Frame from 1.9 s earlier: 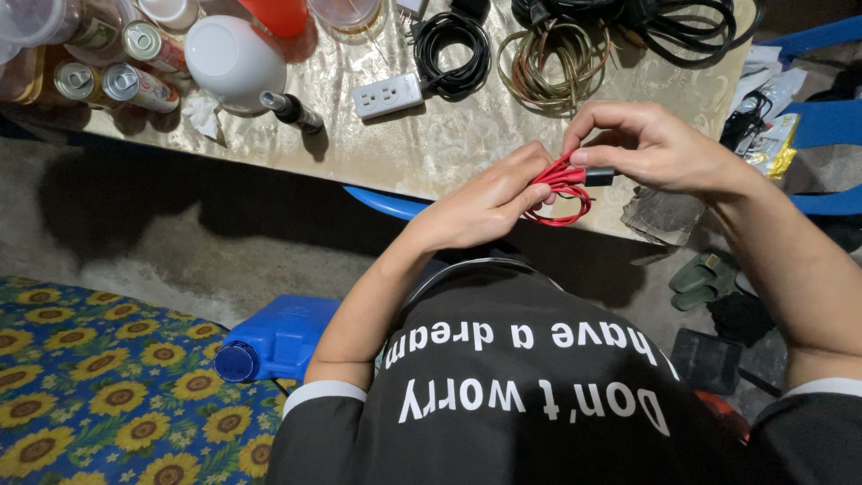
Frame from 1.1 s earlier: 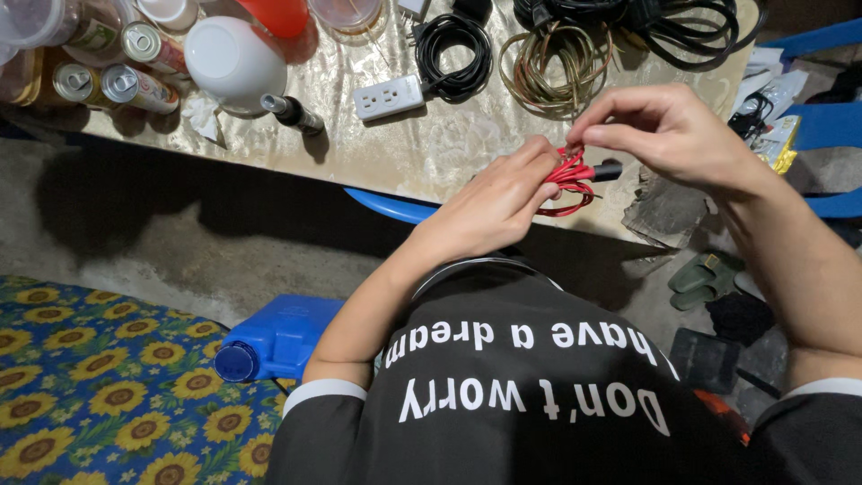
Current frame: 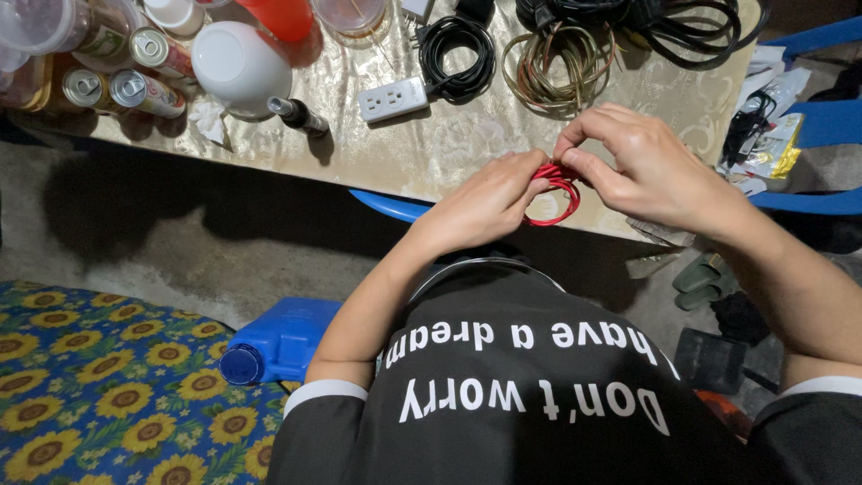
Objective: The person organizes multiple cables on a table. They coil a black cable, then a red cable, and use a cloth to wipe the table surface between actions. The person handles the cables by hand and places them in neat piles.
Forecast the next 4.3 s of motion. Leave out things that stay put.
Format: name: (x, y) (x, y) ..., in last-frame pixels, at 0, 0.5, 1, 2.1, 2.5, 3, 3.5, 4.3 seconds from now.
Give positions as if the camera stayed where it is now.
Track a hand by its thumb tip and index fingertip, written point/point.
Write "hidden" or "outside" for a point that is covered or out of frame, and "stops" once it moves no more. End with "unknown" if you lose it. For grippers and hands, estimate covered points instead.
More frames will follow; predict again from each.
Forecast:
red coiled cable: (552, 190) (543, 193) (549, 192) (544, 186) (543, 177) (539, 136) (537, 174) (540, 130)
left hand: (550, 185)/(545, 169) (539, 176)/(541, 165) (545, 173)/(544, 166) (547, 220)/(580, 132) (564, 197)/(561, 139) (522, 142)/(528, 114) (544, 180)/(536, 145) (552, 135)/(534, 110)
right hand: (568, 162)/(570, 143) (574, 204)/(560, 152) (558, 176)/(568, 160) (568, 199)/(557, 180) (580, 173)/(590, 166) (572, 120)/(577, 123) (574, 157)/(572, 149) (559, 127)/(572, 127)

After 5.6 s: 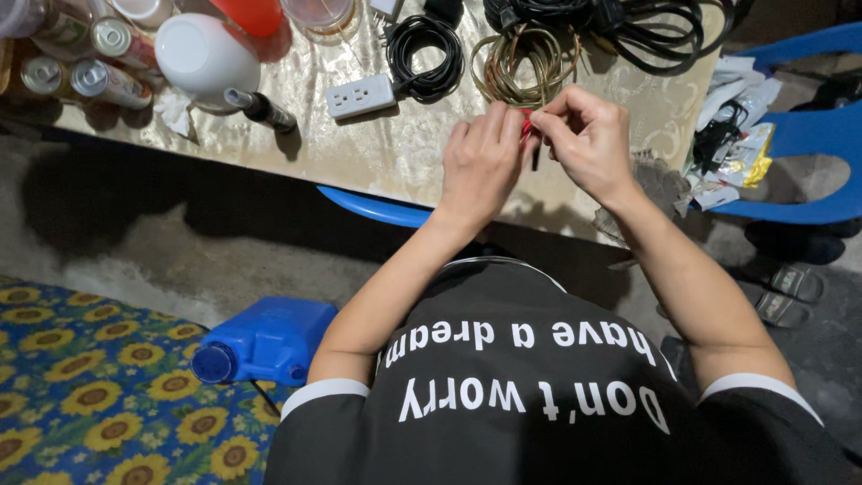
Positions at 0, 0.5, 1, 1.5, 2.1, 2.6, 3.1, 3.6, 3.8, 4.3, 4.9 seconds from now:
red coiled cable: (527, 127) (537, 145) (501, 105) (531, 47) outside outside outside outside stops
thin black cable with red plug: (711, 143) (711, 143) (711, 143) (711, 143) (711, 143) (711, 143) (711, 143) (711, 143) (711, 143) (674, 119) (764, 61)
left hand: (529, 137)/(516, 121) (530, 161)/(525, 142) (521, 144)/(494, 118) (547, 102)/(531, 55) outside outside (612, 7)/outside (686, 79)/(707, 40) (679, 88)/(694, 56) (679, 87)/(698, 55) (769, 32)/outside
right hand: (538, 112)/(546, 120) (545, 134)/(544, 135) (528, 122)/(526, 116) (553, 95)/(556, 83) outside outside (643, 10)/outside (689, 95)/(689, 91) (669, 136)/(669, 130) (660, 128)/(657, 129) (770, 82)/(790, 74)

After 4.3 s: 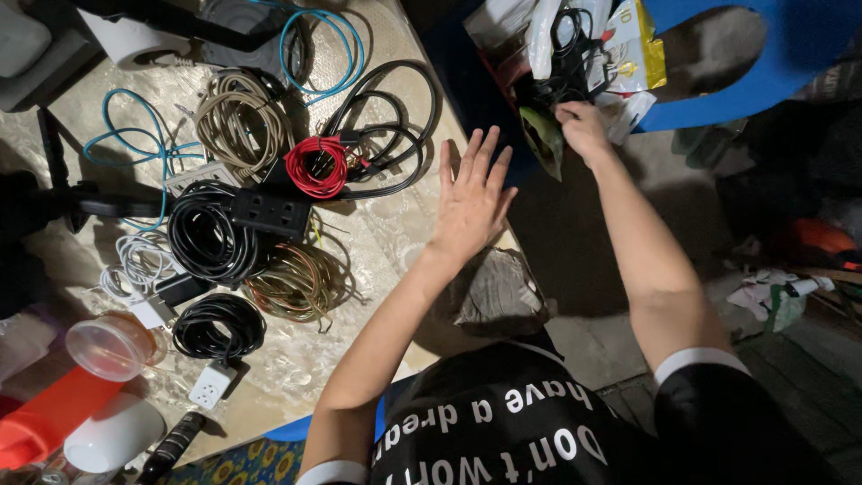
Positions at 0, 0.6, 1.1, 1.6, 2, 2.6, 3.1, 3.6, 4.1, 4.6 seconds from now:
thin black cable with red plug: (562, 89) (560, 195) (430, 408) outside outside (309, 454) outside outside (294, 457) outside
left hand: (512, 191)/(505, 146) (525, 236)/(514, 177) (442, 378)/(428, 359) (331, 468)/(319, 449) outside/(324, 459) (297, 391)/(310, 367) outside/(268, 451) (311, 444)/(337, 434) (340, 436)/(304, 402) outside/(346, 458)
right hand: (555, 108)/(554, 104) (587, 198)/(603, 183) (481, 347)/(476, 336) (365, 467)/(366, 469) outside (328, 430)/(330, 427) (321, 426)/(315, 423) (322, 455)/(313, 456) (313, 404)/(312, 398) (340, 439)/(336, 437)

